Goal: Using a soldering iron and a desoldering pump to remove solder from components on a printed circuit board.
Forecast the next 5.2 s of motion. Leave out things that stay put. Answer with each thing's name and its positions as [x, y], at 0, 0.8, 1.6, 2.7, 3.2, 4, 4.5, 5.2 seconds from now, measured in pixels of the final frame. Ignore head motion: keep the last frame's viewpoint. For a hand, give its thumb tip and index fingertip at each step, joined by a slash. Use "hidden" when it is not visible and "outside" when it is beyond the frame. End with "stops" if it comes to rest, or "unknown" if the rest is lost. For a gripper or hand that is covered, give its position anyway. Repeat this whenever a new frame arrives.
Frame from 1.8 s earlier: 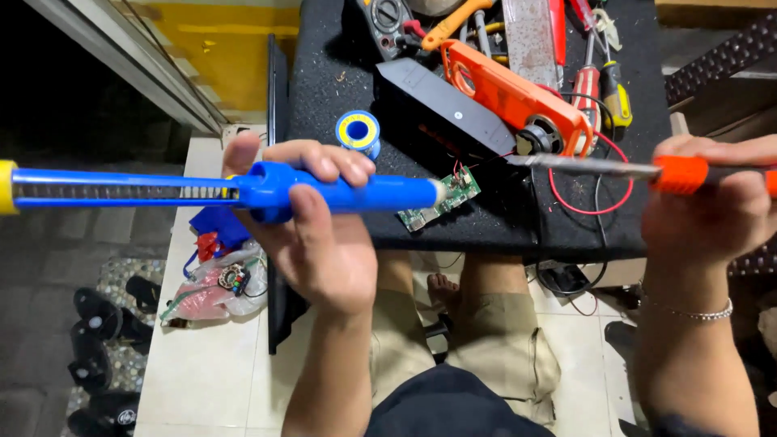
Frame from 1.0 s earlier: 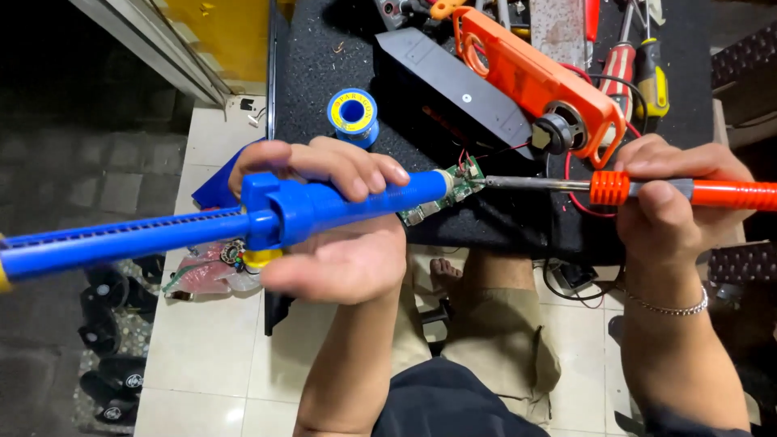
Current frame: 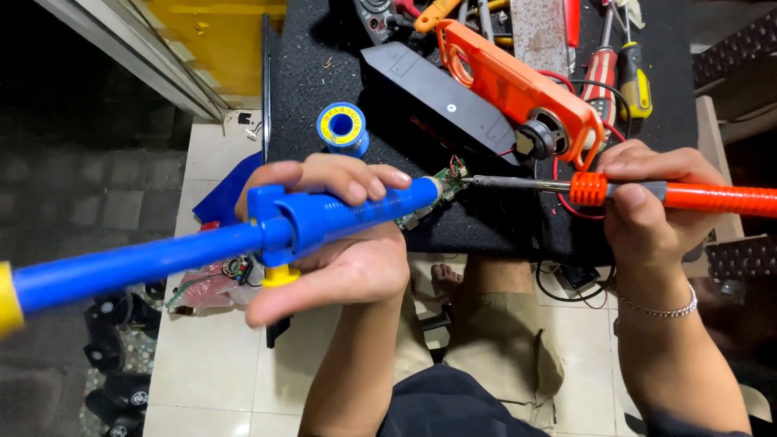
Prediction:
blue and yellow desoldering pump: [291, 227] [334, 249] [397, 250] [404, 177] [410, 170] [439, 174] [491, 214] [453, 250]
orange soldering iron: [592, 189] [586, 192] [711, 236] [738, 28] [601, 96] [642, 73] [677, 73] outside
small green circuit board: [444, 188] [444, 188] [444, 188] [463, 188] [467, 174] [495, 179] [535, 203] [517, 193]
black speaker housing: [437, 102] [437, 102] [437, 102] [437, 102] [454, 87] [457, 115] [450, 116] [450, 116]
orange speaker panel: [518, 90] [518, 90] [518, 90] [518, 90] [511, 75] [526, 93] [526, 91] [542, 106]
left hand: [264, 335]/[293, 171] [329, 361]/[313, 199] [437, 251]/[412, 239] [439, 204]/[430, 185] [448, 189]/[438, 169] [474, 192]/[457, 176] [525, 228]/[501, 216] [496, 257]/[461, 241]
right hand: [627, 187]/[625, 173] [618, 193]/[617, 176] [768, 277]/[743, 245] [635, 102]/[718, 29] [547, 145]/[589, 94] [569, 139]/[617, 73] [595, 139]/[666, 72] outside

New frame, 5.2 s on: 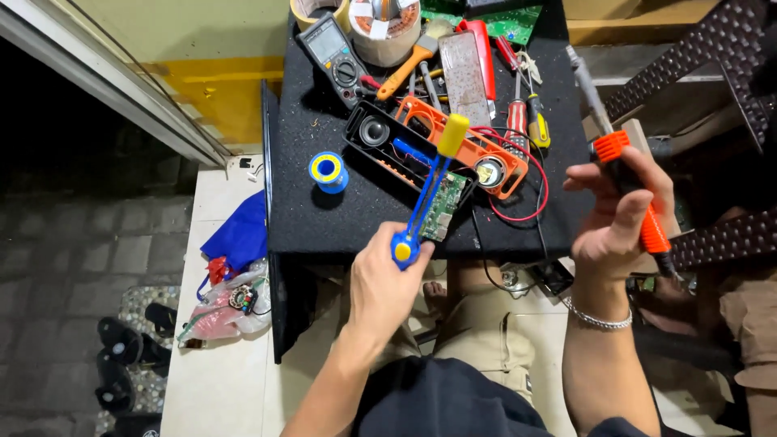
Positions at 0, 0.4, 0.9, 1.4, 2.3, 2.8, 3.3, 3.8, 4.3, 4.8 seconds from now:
blue and yellow desoldering pump: [404, 248] [454, 312] [496, 326] [299, 194] [349, 182] [352, 181] [354, 182] stops
orange soldering iron: [612, 148] [566, 190] [500, 238] [563, 232] [543, 233] [543, 234] [544, 230] stops
left hand: [433, 249]/[410, 241] [442, 322]/[451, 291] [473, 321]/[482, 310] [281, 243]/[317, 156] [336, 239]/[343, 147] [340, 236]/[347, 146] [341, 236]/[348, 148] stops
right hand: [644, 198]/[628, 153] [612, 229]/[574, 197] [546, 285]/[513, 245] [592, 251]/[584, 228] [571, 244]/[563, 231] [570, 243]/[561, 229] [573, 240]/[564, 228] [575, 239]/[563, 224] [572, 237]/[560, 223] [563, 238]/[558, 220]

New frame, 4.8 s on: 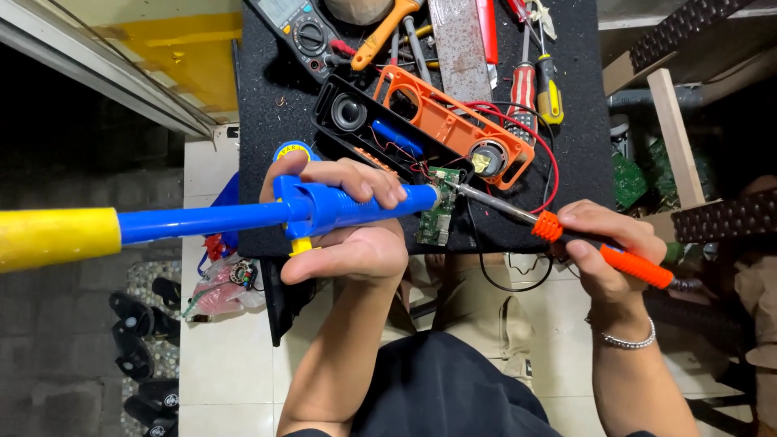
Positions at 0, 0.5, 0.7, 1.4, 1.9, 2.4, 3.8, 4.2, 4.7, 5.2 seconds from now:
blue and yellow desoldering pump: [308, 210] [302, 221] [323, 214] [273, 267] [378, 218] [386, 210] stops
orange soldering iron: [549, 227] [549, 226] [549, 228] [595, 242] [580, 228] [561, 233] [549, 230] [547, 230] [546, 229] [540, 232]
left hand: [292, 285]/[298, 158] [281, 316]/[282, 164] [304, 309]/[302, 163] [237, 348]/[279, 211] [417, 212]/[389, 197] [425, 202]/[398, 188] stops
right hand: [574, 243]/[568, 220] [574, 242]/[570, 220] [573, 242]/[569, 219] [627, 259]/[620, 235] [611, 252]/[610, 225] [587, 249]/[583, 235] [574, 247]/[571, 231] [573, 246]/[571, 229] [571, 246]/[571, 229] [560, 250]/[558, 230]

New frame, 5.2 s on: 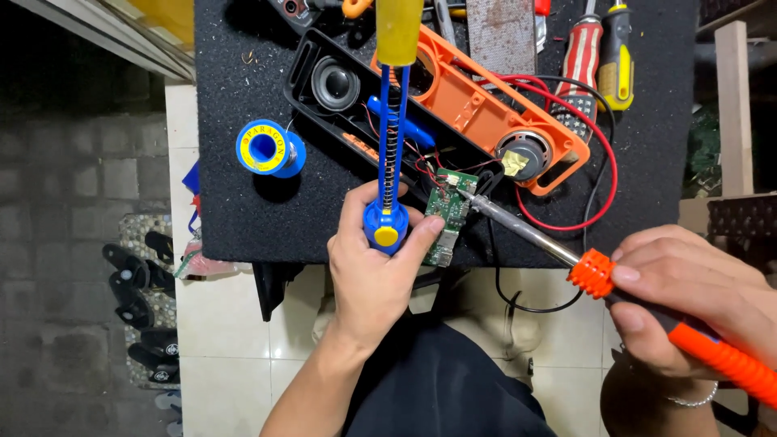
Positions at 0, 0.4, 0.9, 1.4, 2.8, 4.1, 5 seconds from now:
blue and yellow desoldering pump: [386, 227] [385, 227] [385, 227] [357, 193] [346, 186] [372, 227] [377, 229]
orange soldering iron: [592, 273] [593, 278] [606, 284] [733, 213] [724, 231] [713, 220] [717, 213]
small green circuit board: [448, 214] [448, 216] [448, 216] [422, 202] [416, 188] [434, 215] [443, 211]
left hand: [436, 219]/[402, 195] [435, 219]/[401, 195] [436, 218]/[401, 195] [409, 199]/[369, 168] [400, 194]/[357, 156] [429, 228]/[396, 192] [429, 230]/[398, 199]
right hand: [619, 305]/[620, 274] [621, 312]/[620, 280] [636, 323]/[628, 288] [775, 285]/[723, 214] [769, 295]/[718, 266] [765, 264]/[742, 208] [764, 276]/[713, 252]

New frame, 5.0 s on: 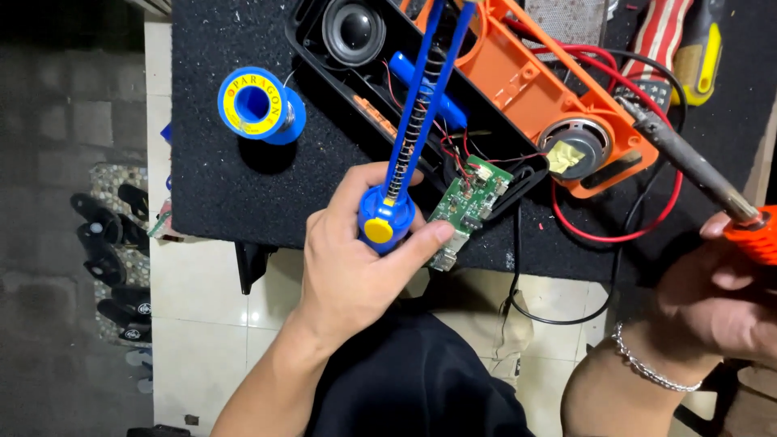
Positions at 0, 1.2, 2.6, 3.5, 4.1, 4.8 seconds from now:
blue and yellow desoldering pump: [384, 220] [391, 226] outside [548, 422] outside outside
orange soldering iron: [758, 234] [750, 267] outside outside outside [654, 287]
left hand: [446, 227]/[412, 186] [446, 253]/[421, 216] outside/[497, 426] [522, 430]/[529, 404] outside outside
right hand: outside/[744, 276] outside outside outside outside [710, 326]/[701, 294]

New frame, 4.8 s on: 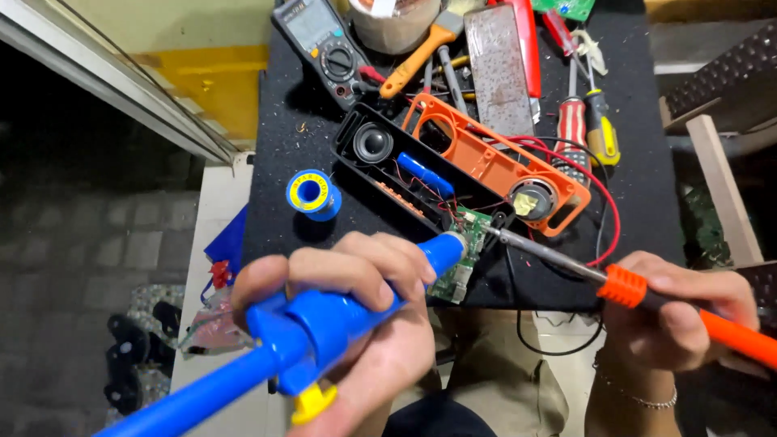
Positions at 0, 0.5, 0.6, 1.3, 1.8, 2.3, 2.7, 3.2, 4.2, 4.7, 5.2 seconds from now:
blue and yellow desoldering pump: [306, 340] [328, 323] [328, 322] [331, 324] [340, 327] [342, 327] [344, 332] [348, 329] [348, 325] [347, 334] [253, 385]
orange soldering iron: [623, 286] [627, 300] [632, 301] [628, 305] [622, 302] [620, 308] [618, 308] [623, 308] [616, 307] [641, 305] [715, 276]
left hand: outside/[272, 272] [319, 328]/[304, 288] [333, 328]/[307, 290] [329, 328]/[309, 291] [330, 333]/[313, 293] [337, 330]/[318, 291] [346, 328]/[321, 294] [333, 328]/[323, 291] [341, 326]/[321, 290] [353, 330]/[317, 301] outside/[265, 316]
right hand: [672, 306]/[661, 287] [681, 327]/[654, 312] [684, 327]/[657, 327] [679, 331]/[662, 310] [675, 322]/[666, 308] [666, 328]/[660, 315] [664, 328]/[662, 317] [676, 328]/[667, 314] [665, 327]/[659, 314] [707, 336]/[693, 322] [691, 343]/[711, 306]

